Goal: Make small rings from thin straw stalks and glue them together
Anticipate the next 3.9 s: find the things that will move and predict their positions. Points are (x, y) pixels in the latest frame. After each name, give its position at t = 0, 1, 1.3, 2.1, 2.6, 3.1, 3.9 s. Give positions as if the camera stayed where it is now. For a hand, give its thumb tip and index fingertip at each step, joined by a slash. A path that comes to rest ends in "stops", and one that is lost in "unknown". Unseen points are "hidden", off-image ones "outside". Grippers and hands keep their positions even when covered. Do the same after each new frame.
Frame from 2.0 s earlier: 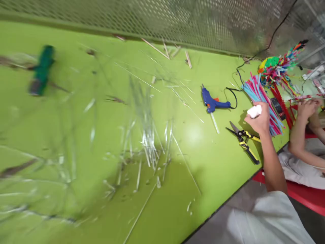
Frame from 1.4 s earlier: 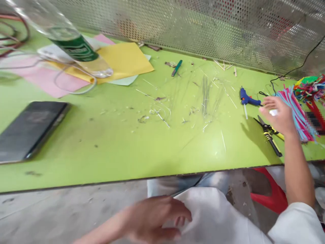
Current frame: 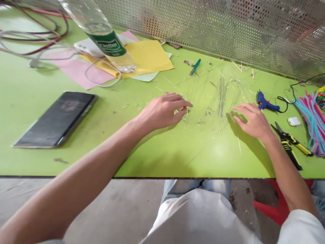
thin straw stalk: hidden (219, 134) (214, 132) (215, 132) (211, 127) stops
left hand: (186, 109)/(192, 109) (224, 131)/(214, 130) (218, 131)/(209, 130) (214, 130)/(213, 134) (208, 122)/(209, 128) (209, 125)/(207, 129) (211, 128)/(211, 130)
right hand: (236, 116)/(231, 108) (224, 130)/(219, 126) (217, 128)/(214, 126) (250, 145)/(251, 145) (240, 131)/(242, 131) (237, 123)/(239, 126) (238, 121)/(239, 122)

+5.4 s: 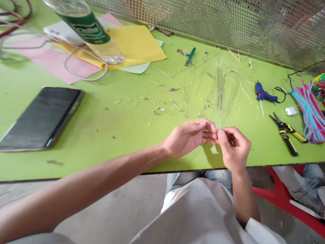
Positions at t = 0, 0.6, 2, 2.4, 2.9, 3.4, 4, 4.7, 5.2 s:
thin straw stalk: (217, 132) (218, 132) (221, 135) (220, 134) (216, 135) (217, 114) (216, 117) (216, 117) (213, 113)
left hand: (211, 123)/(214, 134) (215, 128)/(211, 139) (218, 132)/(213, 140) (219, 134)/(212, 137) (215, 133)/(204, 137) (212, 118)/(212, 126) (210, 119)/(214, 116) (203, 113)/(212, 114) (204, 111)/(205, 108)
right hand: (219, 131)/(216, 135) (221, 130)/(217, 132) (228, 133)/(223, 131) (226, 135)/(223, 133) (224, 133)/(217, 137) (224, 114)/(216, 111) (218, 119)/(214, 118) (222, 120)/(217, 120) (225, 117)/(219, 117)

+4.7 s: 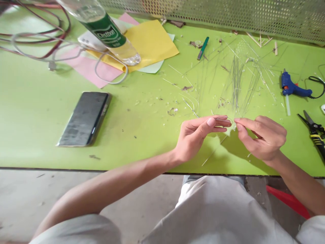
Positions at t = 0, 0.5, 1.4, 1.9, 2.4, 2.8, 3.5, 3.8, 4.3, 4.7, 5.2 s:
yellow and black snips: (316, 133) (316, 133) (316, 133) (316, 133) (322, 133) (265, 138) (247, 119) (247, 120) (246, 126) (305, 122) (314, 141)
thin straw stalk: (232, 121) (228, 115) (224, 115) (229, 127) (230, 128) (243, 100) (234, 104) (235, 106) (228, 129) (229, 129) (232, 132)
left hand: (216, 118)/(227, 119) (218, 113)/(219, 108) (209, 109)/(205, 113) (228, 128)/(227, 129) (233, 133)/(227, 129) (235, 131)/(227, 128) (232, 128)/(223, 126) (236, 131)/(224, 128) (237, 134)/(226, 130) (233, 130)/(227, 125) (237, 135)/(229, 129)
right hand: (238, 123)/(233, 124) (242, 121)/(235, 121) (243, 115)/(237, 113) (259, 118)/(254, 110) (313, 143)/outside (266, 136)/(254, 126) (247, 121)/(251, 119) (247, 122)/(249, 122) (248, 123)/(252, 125) (294, 124)/(300, 124) (264, 137)/(267, 124)

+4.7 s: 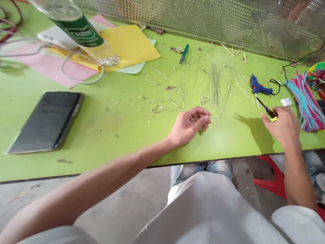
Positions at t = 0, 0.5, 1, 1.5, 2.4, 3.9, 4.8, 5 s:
yellow and black snips: (270, 112) (279, 127) (279, 127) (279, 127) (279, 127) (226, 115) (226, 120) (225, 121)
thin straw stalk: (210, 119) (213, 122) (212, 125) (217, 130) (210, 123) (207, 115) (211, 120) (211, 119)
left hand: (214, 119)/(209, 117) (217, 122)/(211, 120) (210, 133)/(212, 133) (208, 131)/(212, 133) (207, 124)/(205, 126) (205, 116)/(201, 119) (203, 132)/(211, 135) (203, 134)/(210, 139)
right hand: (262, 114)/(267, 114) (239, 123)/(240, 113) (213, 125)/(213, 125) (222, 131)/(220, 128) (281, 93)/(291, 84) (228, 119)/(226, 111) (229, 127)/(224, 117) (229, 128)/(223, 119)

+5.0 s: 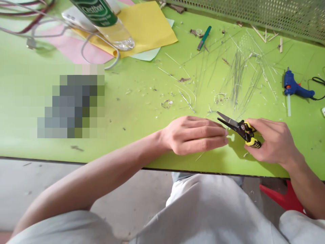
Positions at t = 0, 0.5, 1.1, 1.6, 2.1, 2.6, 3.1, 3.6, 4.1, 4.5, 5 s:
yellow and black snips: (244, 129) (244, 130) (241, 134) (240, 134) (240, 131) (246, 131) (267, 127) (287, 131) (290, 135) stops
thin straw stalk: (227, 128) (228, 129) (226, 131) (224, 131) (226, 126) (229, 128) (217, 105) (230, 126) (228, 126) (235, 117) (236, 118)
small straw ring: (221, 99) (221, 99) (221, 99) (221, 99) (221, 99) (221, 99) (221, 99) (221, 99) (221, 99) (225, 96) (230, 99)
left hand: (215, 146)/(223, 153) (217, 147)/(222, 152) (221, 151)/(217, 151) (219, 150)/(217, 150) (219, 140)/(226, 146) (224, 138)/(230, 133) (219, 107)/(214, 105) (224, 125)/(226, 127) (226, 128)/(225, 128) (221, 92)/(222, 92) (217, 93)/(220, 101)
right hand: (247, 139)/(242, 127) (248, 140)/(242, 127) (245, 140)/(241, 131) (245, 141)/(240, 131) (245, 138)/(242, 129) (247, 139)/(241, 127) (267, 137)/(267, 119) (263, 138)/(272, 119) (233, 130)/(225, 129) (240, 119)/(232, 116) (243, 120)/(236, 119)

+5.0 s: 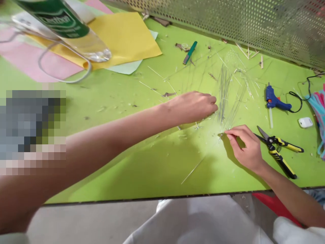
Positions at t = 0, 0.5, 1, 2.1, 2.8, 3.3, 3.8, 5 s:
thin straw stalk: (223, 134) (230, 131) (223, 130) (224, 139) (222, 142) (221, 138) (222, 139) (228, 142)
small straw ring: (217, 114) (223, 117) (222, 132) (224, 135) (224, 133) (222, 131) (221, 136) (224, 134)
left hand: (204, 107)/(207, 114) (225, 127)/(226, 124) (224, 137)/(224, 132) (224, 139)/(222, 144) (224, 144)/(219, 148) (222, 139)/(217, 149) (224, 145)/(217, 153) (227, 151)/(222, 142)
right hand: (230, 136)/(223, 135) (234, 133)/(232, 133) (226, 132)/(224, 133) (225, 144)/(224, 146) (221, 146)/(220, 146) (223, 141)/(224, 139) (221, 147)/(220, 146) (232, 136)/(236, 135)

